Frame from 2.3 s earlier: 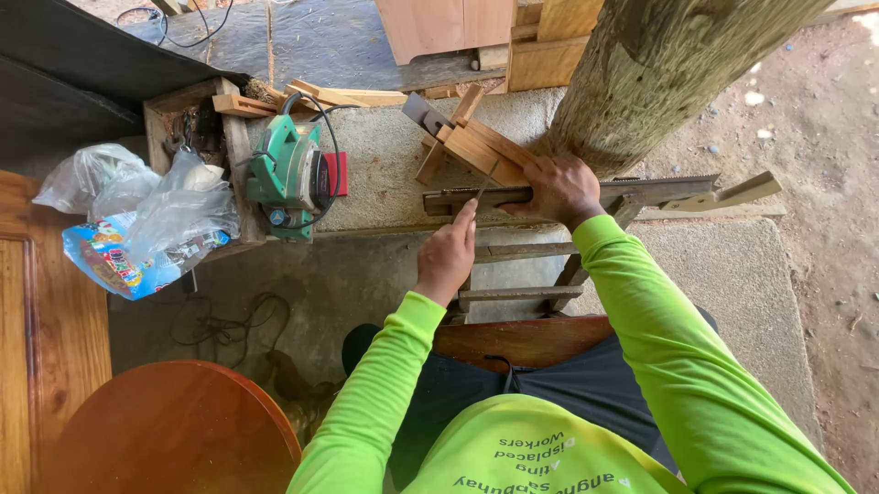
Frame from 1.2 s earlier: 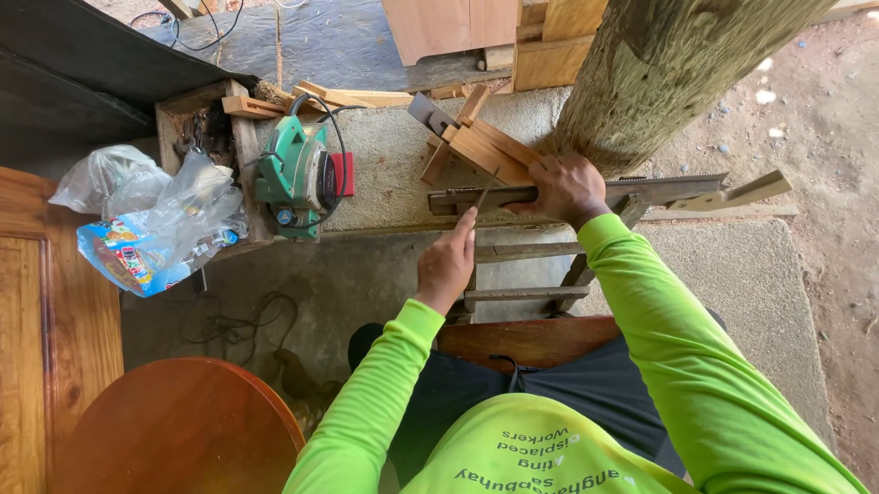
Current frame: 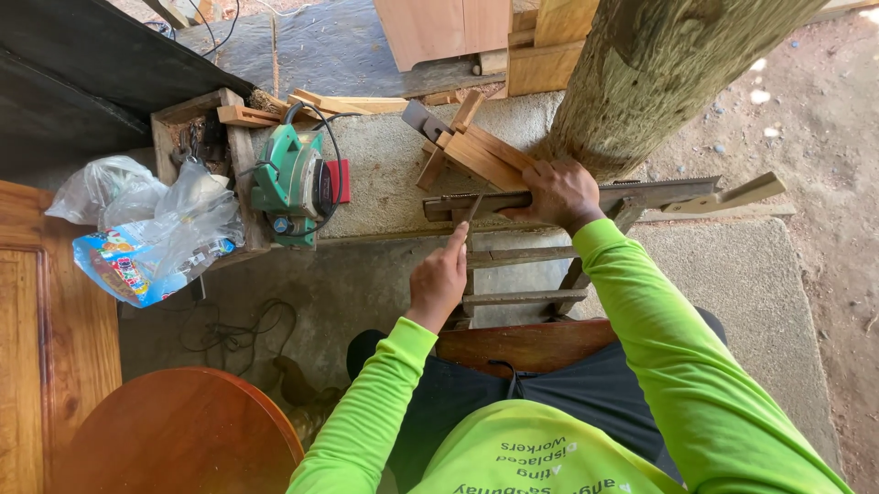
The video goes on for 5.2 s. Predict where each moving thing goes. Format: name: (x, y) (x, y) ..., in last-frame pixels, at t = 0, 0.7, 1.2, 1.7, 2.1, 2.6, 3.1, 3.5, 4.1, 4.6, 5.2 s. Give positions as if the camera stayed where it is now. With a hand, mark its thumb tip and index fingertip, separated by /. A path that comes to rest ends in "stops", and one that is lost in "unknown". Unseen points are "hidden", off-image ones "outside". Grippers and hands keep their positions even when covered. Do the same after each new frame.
small metal file with wooden handle: (470, 217) (482, 195) (471, 216) (480, 193) (480, 201) (481, 195) (477, 206) (476, 207) (472, 219) (469, 226) (478, 207)
left hand: (464, 248)/(462, 221) (477, 223)/(477, 198) (467, 248)/(464, 220) (476, 220)/(475, 195) (475, 229)/(473, 203) (478, 223)/(478, 199) (472, 233)/(470, 207) (472, 240)/(470, 210) (472, 236)/(463, 223) (468, 243)/(461, 239) (477, 220)/(466, 226)
right hand: (504, 220)/(535, 183) (504, 219)/(537, 185) (504, 219)/(535, 184) (504, 220)/(533, 181) (503, 220)/(535, 184) (504, 221)/(526, 170) (503, 219)/(535, 186) (503, 220)/(535, 184) (506, 198)/(536, 184) (521, 180)/(542, 184) (527, 175)/(545, 183)

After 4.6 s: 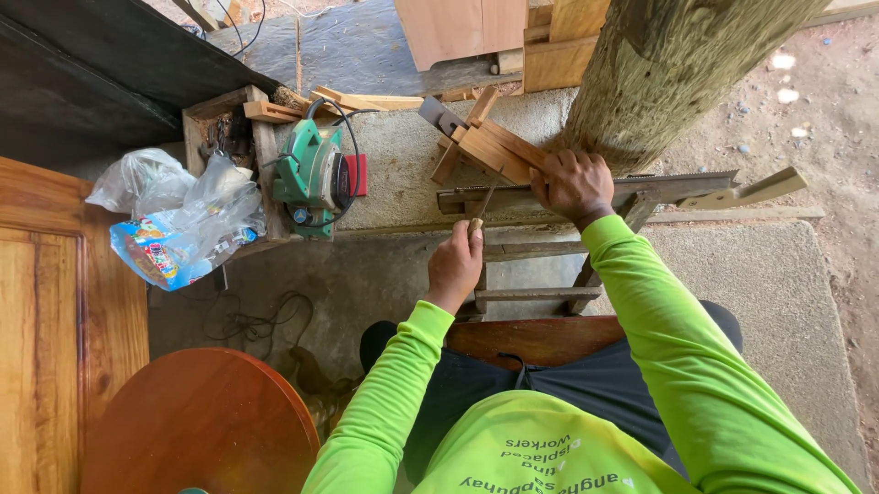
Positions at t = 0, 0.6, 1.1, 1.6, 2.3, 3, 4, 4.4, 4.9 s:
small metal file with wooden handle: (481, 214) (490, 196) (492, 198) (484, 214) (494, 197) (494, 196) (498, 188) (484, 215) (497, 184)
left hand: (479, 230)/(472, 227) (489, 208)/(478, 215) (489, 225)/(486, 199) (479, 246)/(479, 216) (487, 229)/(488, 202) (489, 222)/(490, 198) (492, 215)/(493, 191) (479, 245)/(479, 218) (491, 210)/(493, 185)

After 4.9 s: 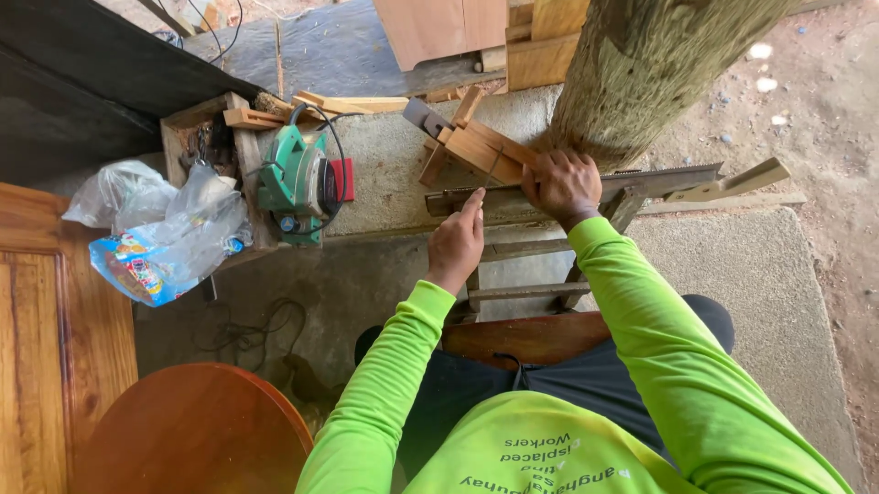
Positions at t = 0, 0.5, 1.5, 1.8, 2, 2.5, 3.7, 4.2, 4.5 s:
small metal file with wooden handle: (485, 185) (476, 207) (482, 201) (487, 187) (483, 182) (481, 201) (476, 212) (484, 187) (486, 190)
left hand: (480, 211)/(481, 187) (473, 235)/(472, 211) (477, 229)/(475, 204) (484, 214)/(484, 190) (479, 208)/(478, 183) (477, 229)/(476, 203) (473, 242)/(470, 215) (481, 214)/(480, 190) (483, 217)/(481, 192)

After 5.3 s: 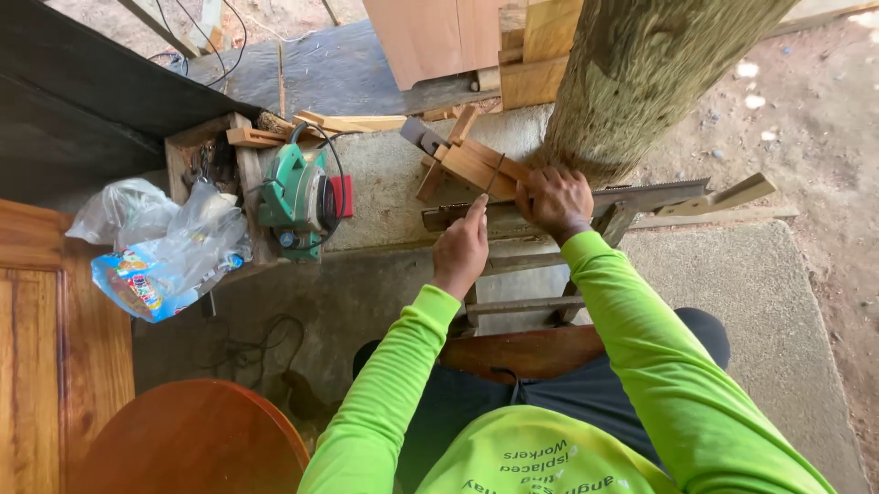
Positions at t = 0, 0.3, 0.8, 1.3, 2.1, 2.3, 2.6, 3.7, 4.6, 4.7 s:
small metal file with wooden handle: (488, 191) (482, 204) (482, 202) (479, 204) (483, 200) (483, 198) (474, 221) (484, 197) (473, 199) (472, 204)
left hand: (485, 218)/(484, 195) (479, 231)/(478, 207) (480, 231)/(479, 206) (477, 229)/(475, 206) (481, 230)/(478, 204) (480, 229)/(479, 203) (473, 249)/(469, 223) (482, 225)/(481, 200) (471, 226)/(470, 202) (469, 231)/(468, 207)

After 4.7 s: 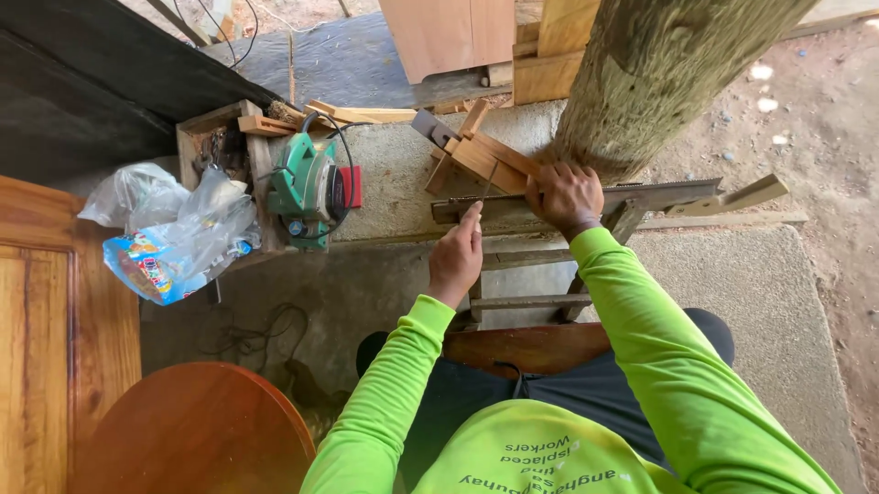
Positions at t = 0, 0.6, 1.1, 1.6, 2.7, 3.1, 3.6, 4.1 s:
small metal file with wooden handle: (482, 198) (483, 214) (491, 195) (488, 204) (482, 219) (496, 190) (440, 228) (441, 286)
hand saw in wooden sharpening vise: (615, 196) (614, 197) (613, 195) (613, 196) (612, 197) (613, 196) (607, 200) (602, 237)
left hand: (478, 225)/(478, 201) (479, 244)/(477, 217) (487, 222)/(488, 197) (483, 233)/(482, 210) (478, 248)/(476, 221) (492, 218)/(491, 193) (446, 244)/(432, 228) (446, 308)/(433, 290)
right hand: (531, 175)/(546, 184) (531, 176)/(548, 185) (529, 176)/(545, 183) (531, 175)/(545, 182) (530, 175)/(547, 185) (531, 177)/(547, 186) (525, 183)/(543, 198) (524, 218)/(544, 231)

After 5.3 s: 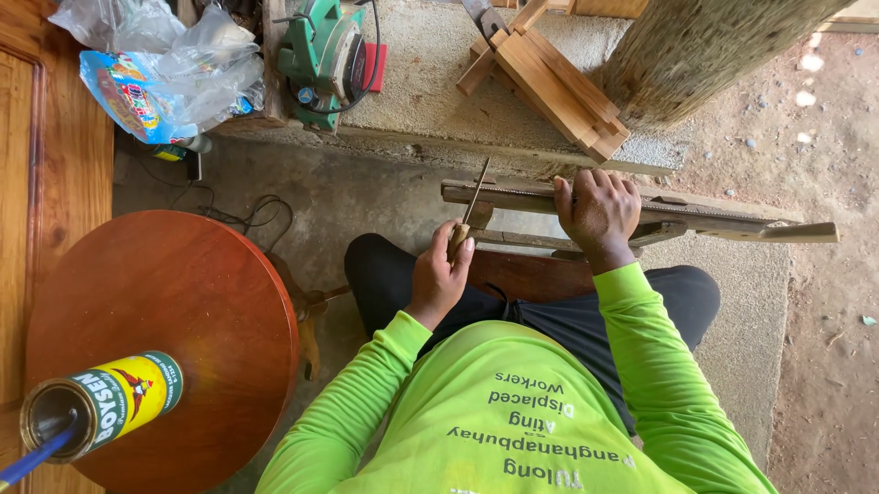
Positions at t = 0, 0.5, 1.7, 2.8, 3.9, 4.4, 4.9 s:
small metal file with wooden handle: (467, 217) (510, 202) (488, 199) (491, 183) (515, 131) (537, 103) (517, 128)
hand saw in wooden sharpening vise: (646, 209) (647, 214) (650, 187) (663, 126) stops
left hand: (469, 241)/(458, 218) (501, 228)/(497, 181) (487, 223)/(472, 193) (486, 204)/(477, 179) (505, 154)/(509, 130) (527, 129)/(530, 102) (506, 159)/(513, 129)
right hand: (560, 178)/(580, 192) (560, 181)/(579, 194) (565, 149)/(582, 163) (584, 83)/(595, 102) stops

